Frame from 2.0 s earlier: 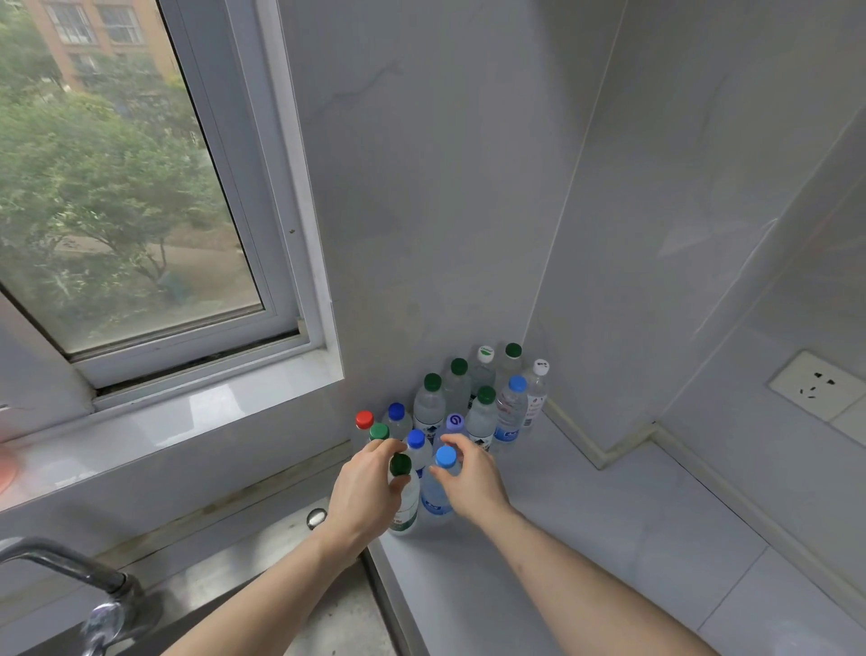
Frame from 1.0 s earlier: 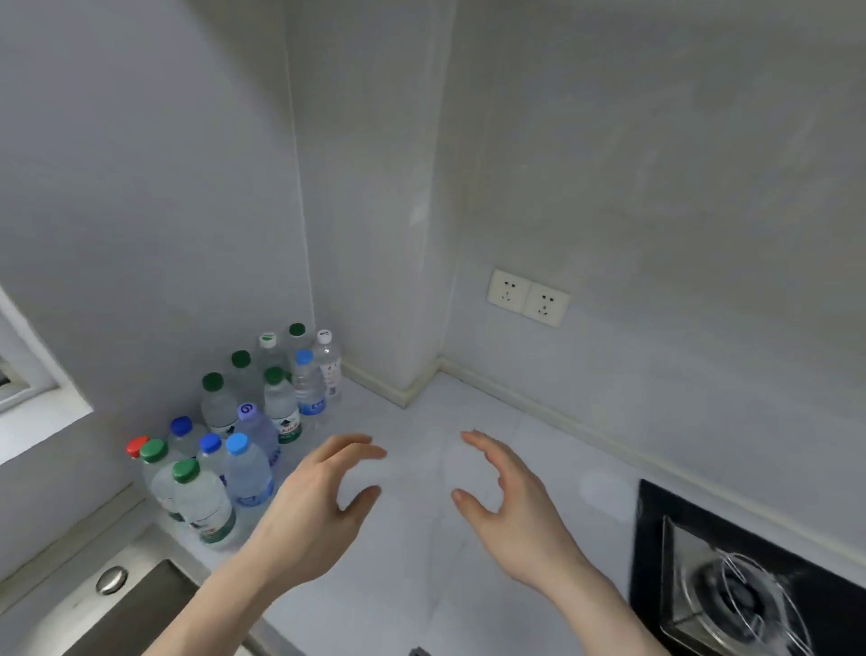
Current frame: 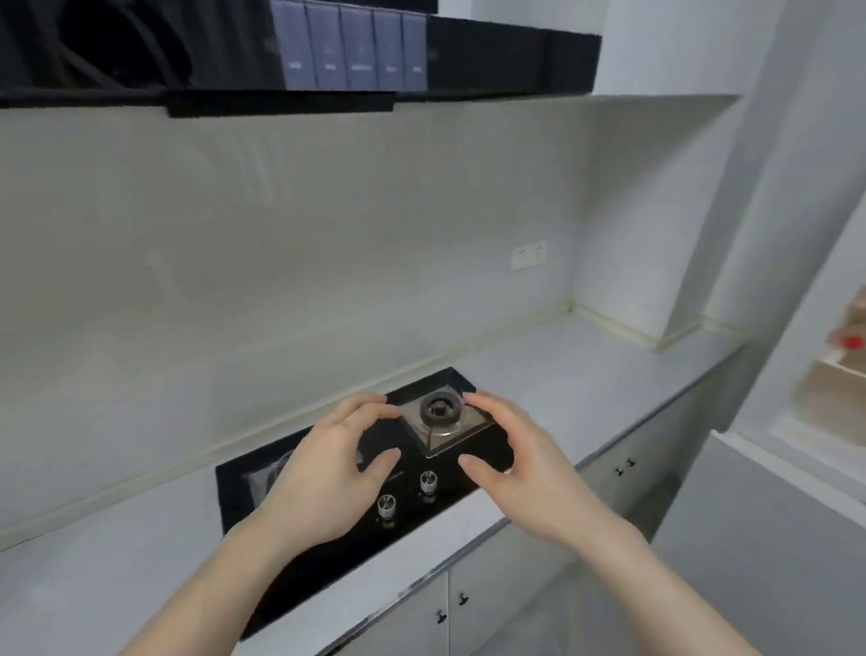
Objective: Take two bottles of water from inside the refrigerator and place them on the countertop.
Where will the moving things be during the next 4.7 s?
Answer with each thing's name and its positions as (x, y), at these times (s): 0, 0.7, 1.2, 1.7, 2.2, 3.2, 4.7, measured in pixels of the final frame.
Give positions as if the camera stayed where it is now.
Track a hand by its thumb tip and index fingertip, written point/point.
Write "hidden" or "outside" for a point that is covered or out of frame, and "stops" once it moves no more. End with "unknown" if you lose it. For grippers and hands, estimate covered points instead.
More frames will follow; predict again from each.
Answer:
left hand: (395, 449)/(403, 410) (762, 365)/(783, 339) (859, 315)/outside outside outside outside outside
right hand: (464, 454)/(464, 390) (856, 398)/outside outside outside outside outside outside

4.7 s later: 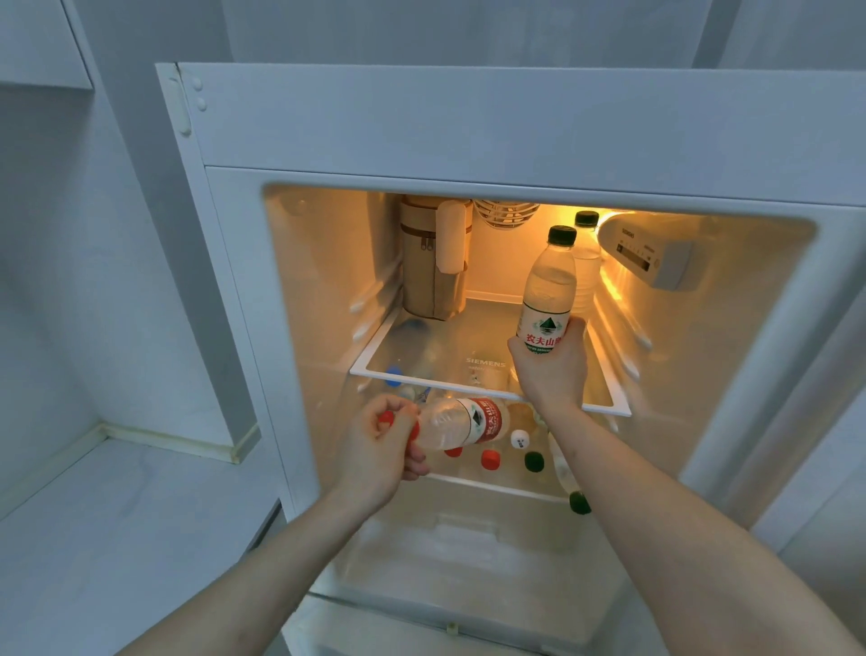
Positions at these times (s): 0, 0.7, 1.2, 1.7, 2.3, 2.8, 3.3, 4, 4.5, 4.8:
red-capped water bottle with red label: (453, 422) outside hidden hidden hidden hidden hidden hidden hidden hidden
green-capped water bottle with green label: (548, 295) (283, 461) outside hidden hidden hidden hidden hidden hidden hidden
left hand: (407, 411)/(413, 423) (151, 604)/(149, 620) outside unknown
right hand: (512, 341)/(551, 324) (275, 533)/(288, 478) outside unknown

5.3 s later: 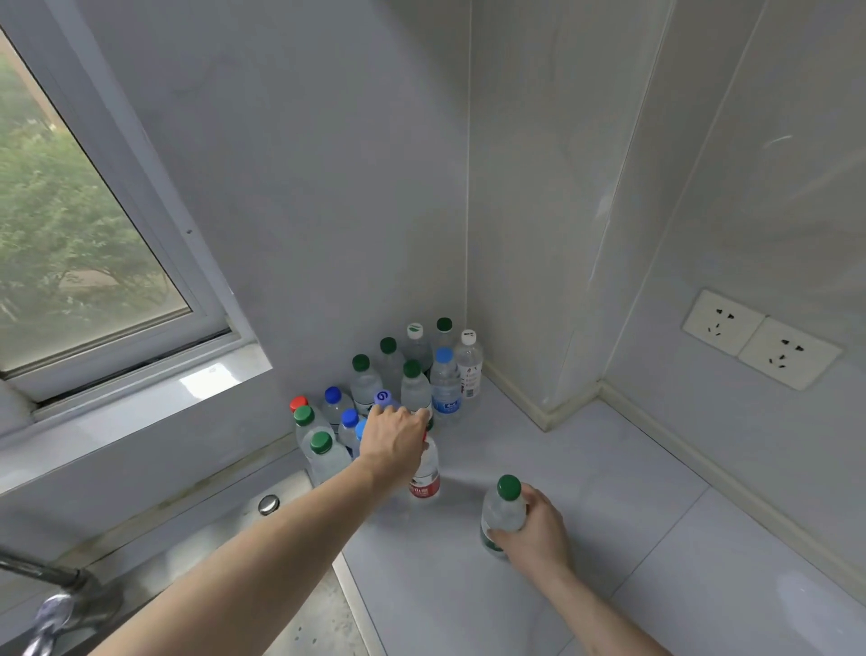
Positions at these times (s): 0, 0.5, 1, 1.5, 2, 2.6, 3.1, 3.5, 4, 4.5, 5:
red-capped water bottle with red label: (425, 468) (413, 453) (413, 453) (416, 455) (417, 455) (415, 450) (405, 428) (405, 428) (405, 428) hidden hidden
green-capped water bottle with green label: (503, 514) (489, 478) (459, 441) (438, 420) (436, 419) (433, 421) (433, 421) (433, 421) (433, 421) hidden hidden
left hand: (427, 432)/(419, 412) (409, 409)/(400, 400) (395, 411)/(399, 414) (393, 405)/(397, 409) (393, 402)/(398, 409) (396, 425)/(400, 399) (427, 511)/(443, 458) outside/(485, 604) outside unknown
right hand: (492, 535)/(501, 498) (475, 495)/(490, 470) (444, 451)/(460, 433) (429, 430)/(430, 416) (424, 421)/(444, 403) (460, 467)/(470, 426) (502, 530)/(514, 476) outside/(568, 636) outside unknown

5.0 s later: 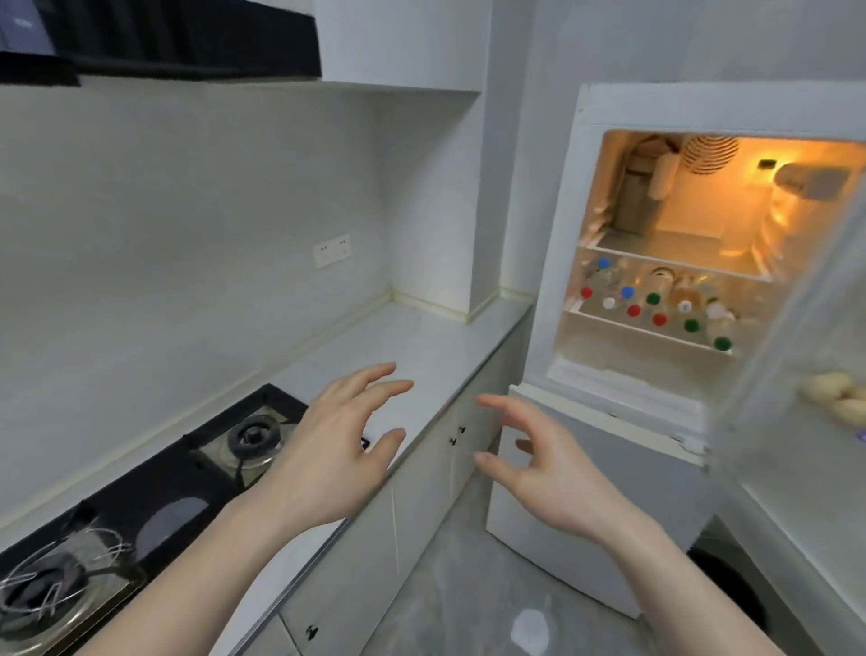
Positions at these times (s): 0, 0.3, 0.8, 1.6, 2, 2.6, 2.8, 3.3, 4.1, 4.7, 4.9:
green-capped water bottle with green label: (658, 287) (658, 287) (658, 287) (658, 287) (658, 287) (658, 287) (658, 287) (658, 287) (665, 285) (674, 273) (666, 274)
left hand: (399, 425)/(410, 378) (512, 366)/(527, 329) (585, 299)/(610, 271) (658, 298)/(683, 277) (653, 299)/(665, 282) (638, 293)/(641, 280) (638, 291)/(636, 281) (639, 285)/(625, 288) (632, 277)/(623, 271) (623, 267)/(619, 267) (620, 258)/(613, 260)
right hand: (478, 453)/(475, 397) (578, 402)/(583, 355) (648, 330)/(664, 290) (741, 326)/(763, 291) (725, 309)/(737, 282) (680, 303)/(691, 286) (674, 300)/(687, 288) (656, 290)/(676, 285) (661, 289)/(681, 280) (684, 276)/(683, 266) (682, 270)/(677, 264)

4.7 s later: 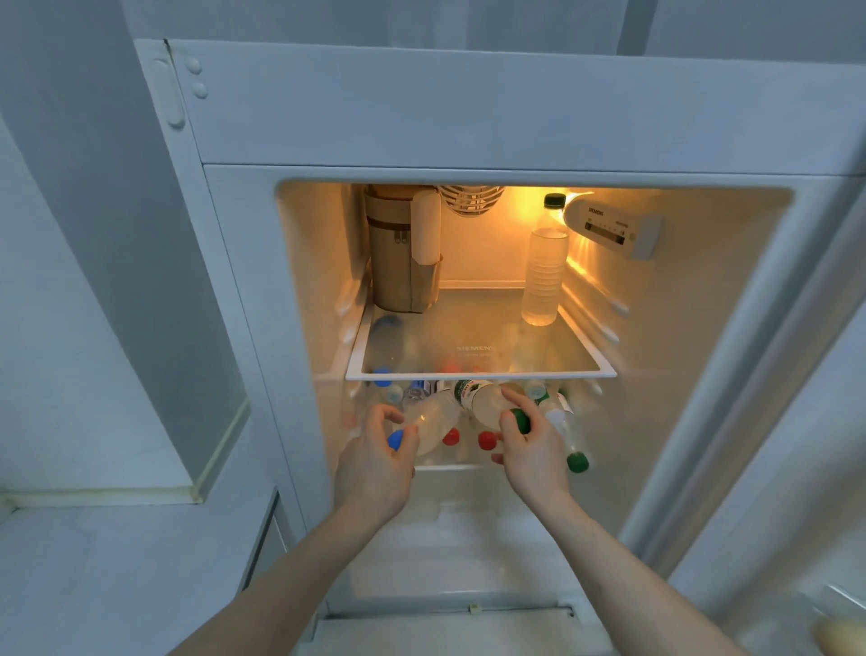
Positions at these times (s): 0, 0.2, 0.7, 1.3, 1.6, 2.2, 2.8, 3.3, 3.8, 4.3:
blue-capped clear bottle without label: (429, 421) (423, 463) (358, 615) outside hidden hidden hidden hidden hidden hidden
green-capped water bottle with green label: (490, 404) (488, 431) (424, 565) outside outside hidden hidden hidden hidden hidden
left hand: (411, 423)/(404, 424) (401, 426)/(389, 434) (364, 529)/(350, 534) outside unknown
right hand: (508, 411)/(498, 389) (508, 418)/(499, 409) (421, 515)/(420, 520) outside outside unknown

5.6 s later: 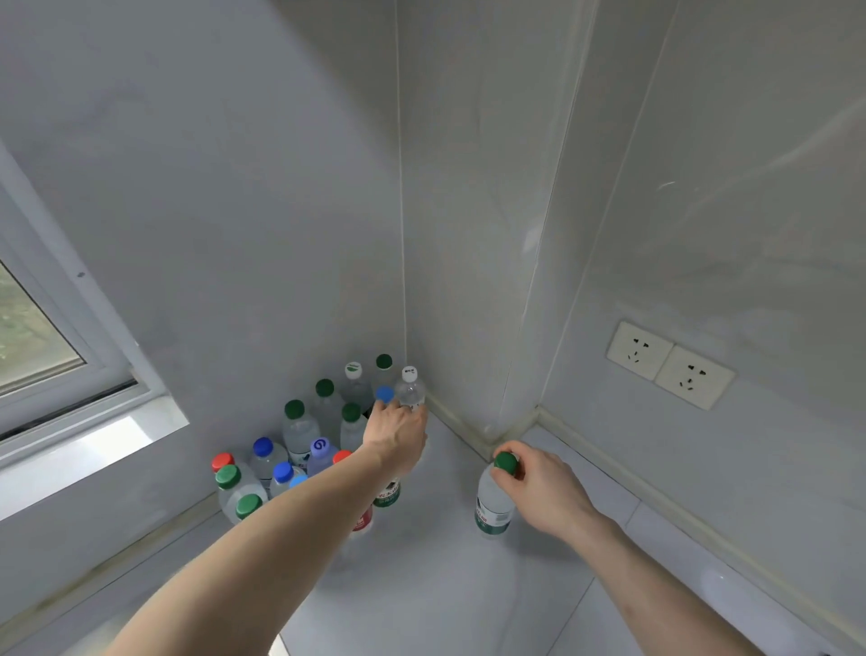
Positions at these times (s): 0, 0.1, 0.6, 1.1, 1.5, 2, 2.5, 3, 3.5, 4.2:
blue-capped clear bottle without label: (418, 449) (418, 449) hidden hidden hidden hidden (404, 432) (404, 432) (404, 432) hidden
green-capped water bottle with green label: (497, 496) (488, 488) (461, 450) (440, 433) (436, 427) (435, 426) (435, 426) (435, 426) (435, 426) hidden
left hand: (422, 427)/(415, 414) (419, 422)/(413, 404) (404, 424)/(408, 408) (387, 448)/(410, 416) (390, 459)/(410, 415) (392, 456)/(412, 416) (410, 505)/(438, 448) (485, 610)/(512, 553) outside unknown
right hand: (496, 466)/(498, 465) (490, 457)/(491, 456) (465, 419)/(465, 418) (445, 402)/(445, 402) (449, 414)/(440, 380) (454, 442)/(443, 393) (504, 490)/(513, 441) (584, 640)/(596, 569) outside unknown

